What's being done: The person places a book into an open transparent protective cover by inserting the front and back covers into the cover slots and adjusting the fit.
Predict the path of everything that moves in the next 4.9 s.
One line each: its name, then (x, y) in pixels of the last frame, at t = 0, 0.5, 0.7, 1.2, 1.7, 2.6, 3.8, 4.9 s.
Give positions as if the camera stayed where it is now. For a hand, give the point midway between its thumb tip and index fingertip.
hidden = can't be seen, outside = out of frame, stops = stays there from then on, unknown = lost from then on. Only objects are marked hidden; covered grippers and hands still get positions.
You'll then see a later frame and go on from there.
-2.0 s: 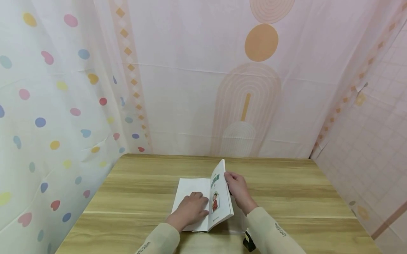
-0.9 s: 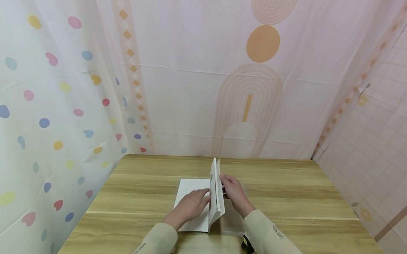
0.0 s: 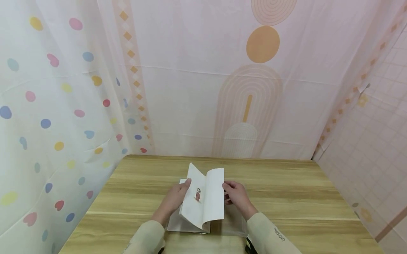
paperback book with green title: (203, 199) (200, 201) (200, 202) (200, 203) (201, 203) (199, 203) stops
transparent plastic book cover: (233, 217) (233, 217) (233, 217) (233, 217) (233, 217) (233, 217) (233, 217) (229, 205)
left hand: (182, 185) (174, 194) (171, 194) (173, 194) (193, 190) (201, 193) (201, 199) (203, 202)
right hand: (213, 182) (212, 187) (212, 188) (212, 189) (211, 188) (208, 188) (213, 194) (214, 196)

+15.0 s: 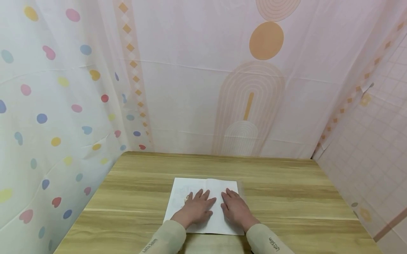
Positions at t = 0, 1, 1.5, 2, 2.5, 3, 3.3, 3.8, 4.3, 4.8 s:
transparent plastic book cover: (234, 206) (234, 206) (234, 206) (236, 205) (238, 206) (235, 206) (233, 203) (228, 198) (219, 194) (216, 195)
left hand: (204, 204) (204, 205) (203, 203) (201, 198) (200, 198) (200, 197) (201, 195) (201, 190) (198, 188) (196, 196)
right hand: (213, 197) (211, 199) (214, 195) (227, 189) (231, 185) (229, 185) (226, 182) (218, 176) (206, 182) (203, 184)

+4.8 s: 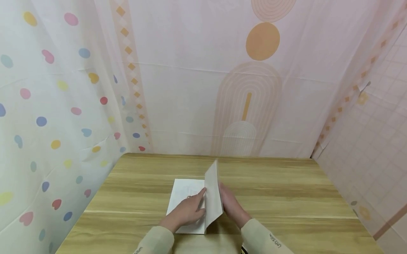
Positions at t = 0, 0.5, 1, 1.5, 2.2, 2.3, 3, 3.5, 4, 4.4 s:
paperback book with green title: (201, 202) (193, 205) (191, 205) (188, 203) stops
transparent plastic book cover: (216, 195) (204, 197) (195, 204) (188, 203) stops
left hand: (195, 196) (191, 184) (182, 179) (170, 182) (168, 193) (168, 194) (166, 192) (176, 200) (193, 199) (194, 203)
right hand: (202, 184) (191, 192) (187, 207) (188, 212) (189, 212) (189, 212) (189, 213) (194, 207) (212, 200) (217, 193)

